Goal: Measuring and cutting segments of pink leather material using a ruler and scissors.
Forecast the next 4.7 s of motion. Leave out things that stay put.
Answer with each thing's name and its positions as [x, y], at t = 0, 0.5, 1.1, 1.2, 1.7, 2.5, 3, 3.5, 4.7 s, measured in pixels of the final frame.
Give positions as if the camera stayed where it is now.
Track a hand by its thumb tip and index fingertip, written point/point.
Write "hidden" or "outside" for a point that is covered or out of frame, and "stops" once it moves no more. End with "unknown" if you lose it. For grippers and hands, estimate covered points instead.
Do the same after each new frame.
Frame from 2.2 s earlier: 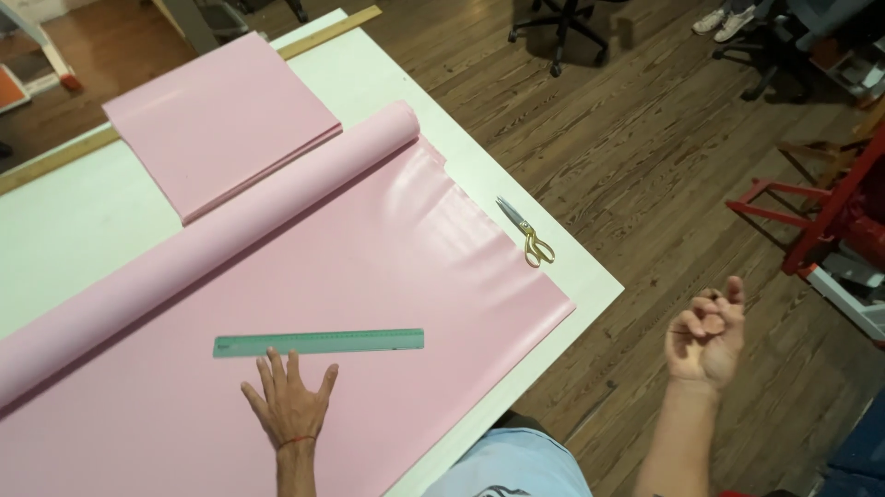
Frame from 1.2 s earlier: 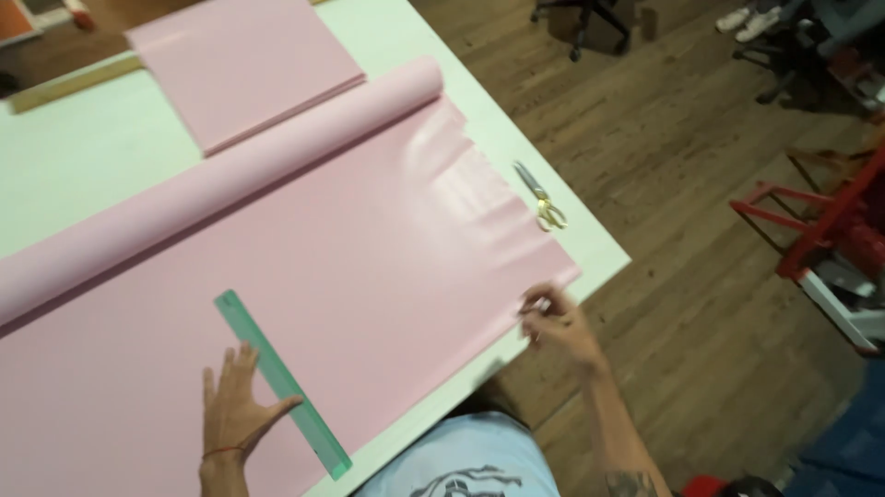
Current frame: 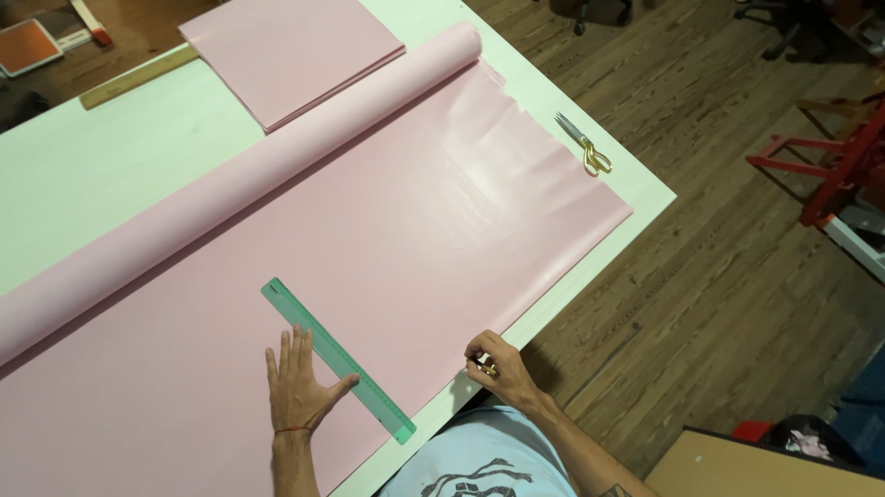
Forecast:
green transparent plastic ruler: [339, 360] [340, 360] [356, 346] [350, 345] [348, 350] [355, 350] [350, 356] [349, 354] [339, 334]
short yellowish pencil: [484, 364] [490, 365] [515, 340] [524, 329] [518, 322] [518, 318] hidden hidden [321, 277]
left hand: [364, 380]/[307, 329] [357, 379]/[308, 328] [373, 373]/[315, 312] [371, 374]/[313, 312] [367, 383]/[313, 313] [368, 378]/[318, 313] [372, 388]/[322, 321] [368, 392]/[319, 327] [359, 366]/[323, 318]
right hand: [469, 366]/[470, 359] [474, 361]/[476, 355] [494, 336]/[500, 331] [502, 319]/[511, 316] [502, 313]/[511, 313] [500, 310]/[508, 309] [574, 253]/[588, 224] [498, 218]/[497, 182] [311, 275]/[320, 274]

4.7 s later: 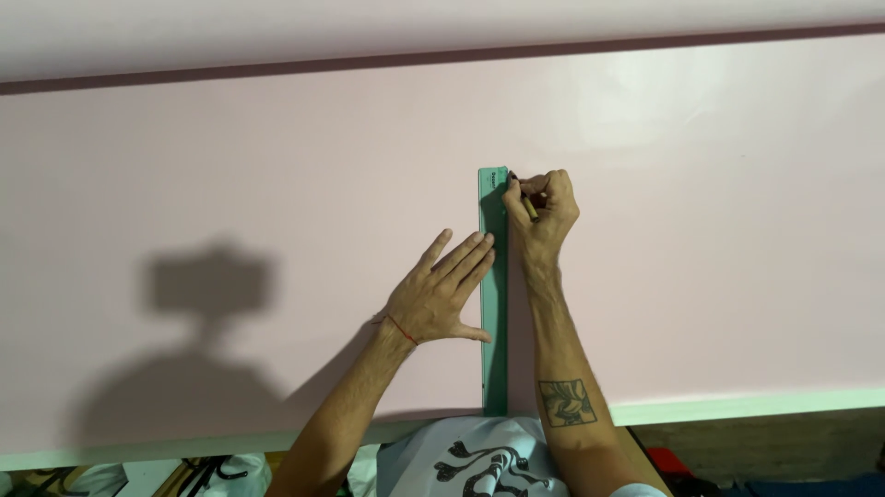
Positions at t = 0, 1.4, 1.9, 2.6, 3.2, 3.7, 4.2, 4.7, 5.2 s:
green transparent plastic ruler: [494, 291] [487, 318] [564, 302] [838, 192] [847, 189] [847, 191] [852, 189] [867, 192] [866, 195]
short yellowish pencil: [526, 199] [592, 377] hidden hidden hidden hidden hidden outside [799, 173]
left hand: [492, 352]/[488, 252] [496, 365]/[472, 279] [539, 325]/[538, 283] [782, 269]/[772, 213] [786, 276]/[786, 206] [788, 279]/[797, 211] [788, 276]/[798, 209] [793, 277]/[803, 210] [790, 278]/[780, 212]
right hand: [513, 181]/[528, 196] [581, 363]/[594, 378] [642, 384]/[638, 370] [882, 245]/outside outside outside outside outside [776, 179]/[802, 173]

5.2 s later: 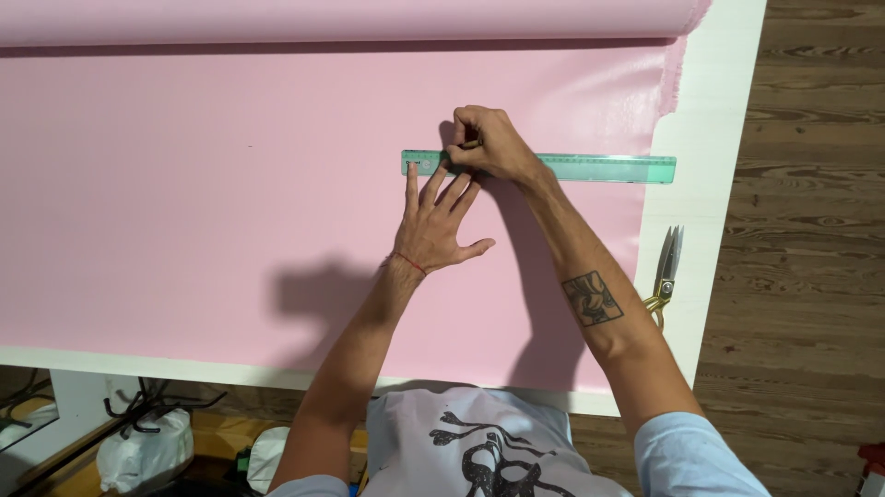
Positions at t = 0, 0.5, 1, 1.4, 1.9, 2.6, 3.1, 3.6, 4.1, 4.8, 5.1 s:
green transparent plastic ruler: [539, 166] [522, 168] [455, 217] [364, 220] [356, 213] [351, 207] [365, 211] [374, 207] [358, 207] [373, 237] [352, 221]
short yellowish pencil: [467, 145] [655, 143] hidden hidden hidden hidden [348, 205] [293, 180] [387, 184] hidden hidden
left hand: [492, 243]/[472, 182] [484, 244]/[468, 181] [425, 283]/[404, 230] [331, 285]/[311, 230] [333, 287]/[311, 222] [326, 283]/[303, 219] [333, 284]/[315, 225] [335, 284]/[317, 234] [333, 285]/[312, 218] [341, 291]/[324, 244] [323, 274]/[307, 229]
right hand: [452, 150]/[466, 144] [624, 159]/[635, 152] [691, 230]/[682, 219] [480, 249]/[473, 228] [459, 237]/[453, 216] [471, 239]/[459, 213] [335, 197]/[337, 190] [284, 189]/[290, 185] [381, 193]/[382, 181] [372, 487]/[355, 431] [320, 481]/[322, 428]

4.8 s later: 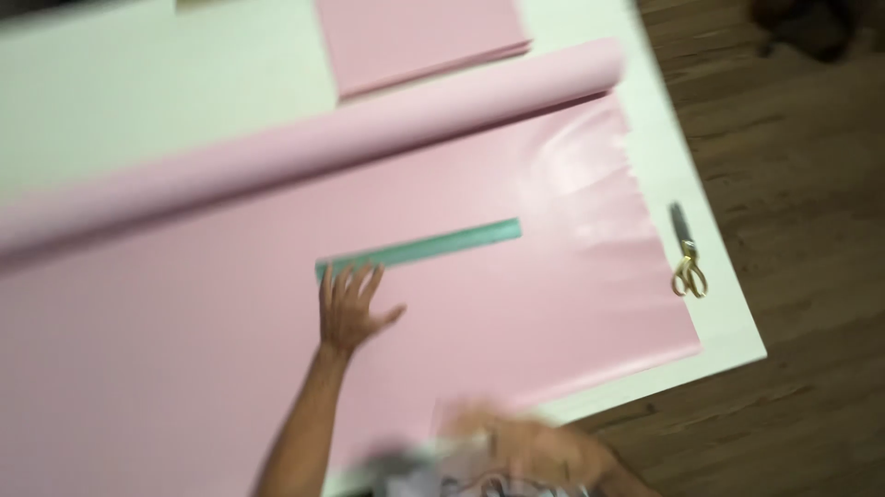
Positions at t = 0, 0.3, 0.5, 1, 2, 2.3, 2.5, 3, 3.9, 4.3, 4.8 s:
green transparent plastic ruler: [419, 250] [397, 243] [393, 258] [264, 366] [263, 356] [265, 368] [271, 363] [270, 362] [277, 369] [279, 362] [280, 353]
short yellowish pencil: hidden hidden hidden hidden [339, 462] [348, 471] [352, 467] [353, 465] [317, 320] [298, 278] [289, 283]
left hand: [404, 308]/[381, 268] [384, 299]/[361, 264] [366, 308]/[352, 271] [244, 396]/[226, 380] [273, 374]/[246, 305] [270, 388]/[246, 304] [275, 377]/[247, 303] [275, 373]/[242, 303] [284, 387]/[255, 313] [290, 385]/[263, 313] [293, 383]/[270, 315]
right hand: [532, 347]/[495, 325] [486, 370]/[464, 342] [451, 374]/[438, 349] [460, 390]/[452, 389] [317, 477]/[341, 464] [317, 473]/[343, 466] [322, 469]/[347, 464] [322, 467]/[349, 458] [308, 314]/[314, 313] [284, 269]/[294, 274] [279, 272]/[290, 280]

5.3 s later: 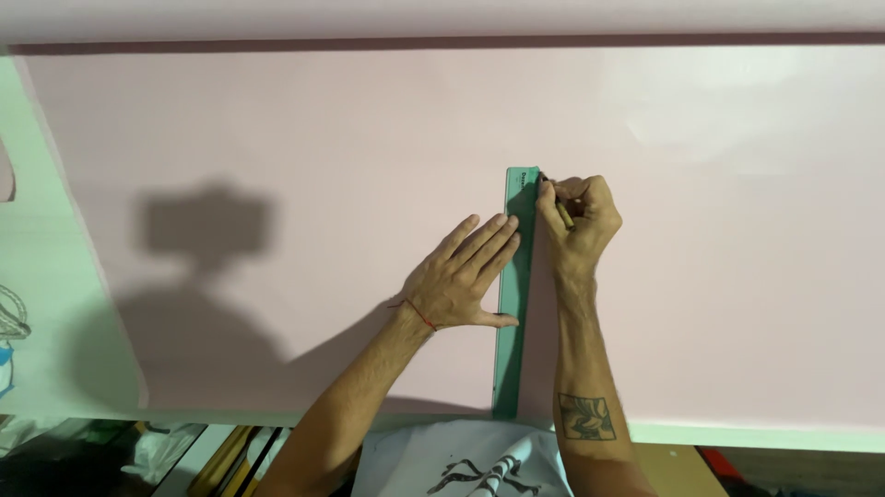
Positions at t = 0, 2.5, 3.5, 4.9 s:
green transparent plastic ruler: [513, 291] [426, 308] [421, 329] [424, 312]
short yellowish pencil: [559, 204] hidden [464, 217] [457, 218]
left hand: [519, 331]/[513, 231] [426, 312]/[415, 241] [426, 350]/[411, 257] [431, 344]/[416, 255]
right hand: [552, 178]/[566, 199] [446, 416]/[478, 422] [457, 204]/[468, 211] [447, 195]/[461, 215]

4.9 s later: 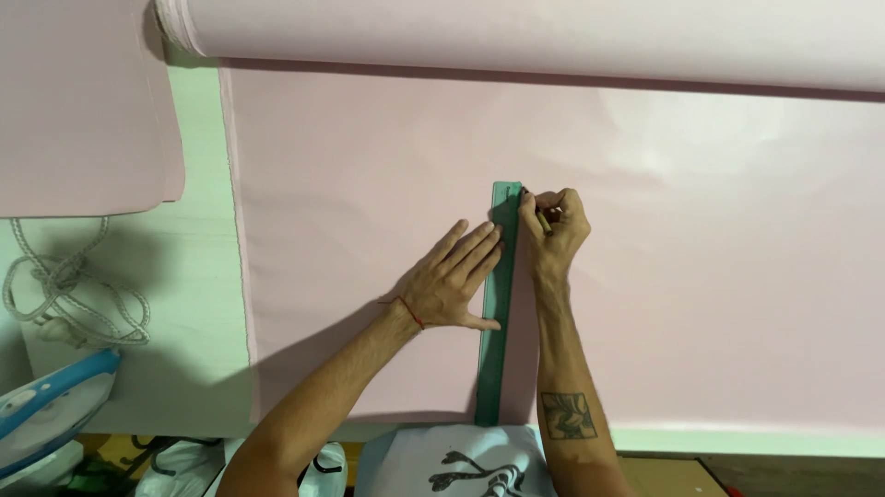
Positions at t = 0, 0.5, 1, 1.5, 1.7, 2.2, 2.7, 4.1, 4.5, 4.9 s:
green transparent plastic ruler: [496, 302] [475, 316] [358, 320] [378, 310] [379, 313] [380, 321] [382, 318] [366, 324] [360, 321] [360, 332]
short yellowish pencil: [538, 213] [563, 216] [528, 329] [438, 452] [434, 458] [436, 460] [435, 458] [415, 230] [410, 229] [431, 225]
left hand: [501, 335]/[493, 246] [476, 343]/[474, 247] [356, 349]/[347, 243] [372, 345]/[375, 219] [372, 348]/[378, 224] [369, 357]/[384, 234] [371, 357]/[386, 234] [353, 372]/[373, 268] stops
right hand: [531, 190]/[543, 210] [557, 203]/[569, 218] [515, 313]/[525, 324] [406, 431]/[436, 418] [393, 442]/[431, 429] [397, 441]/[433, 437] [396, 440]/[432, 437] [407, 207]/[417, 228] [403, 205]/[413, 228] [425, 211]/[434, 229]

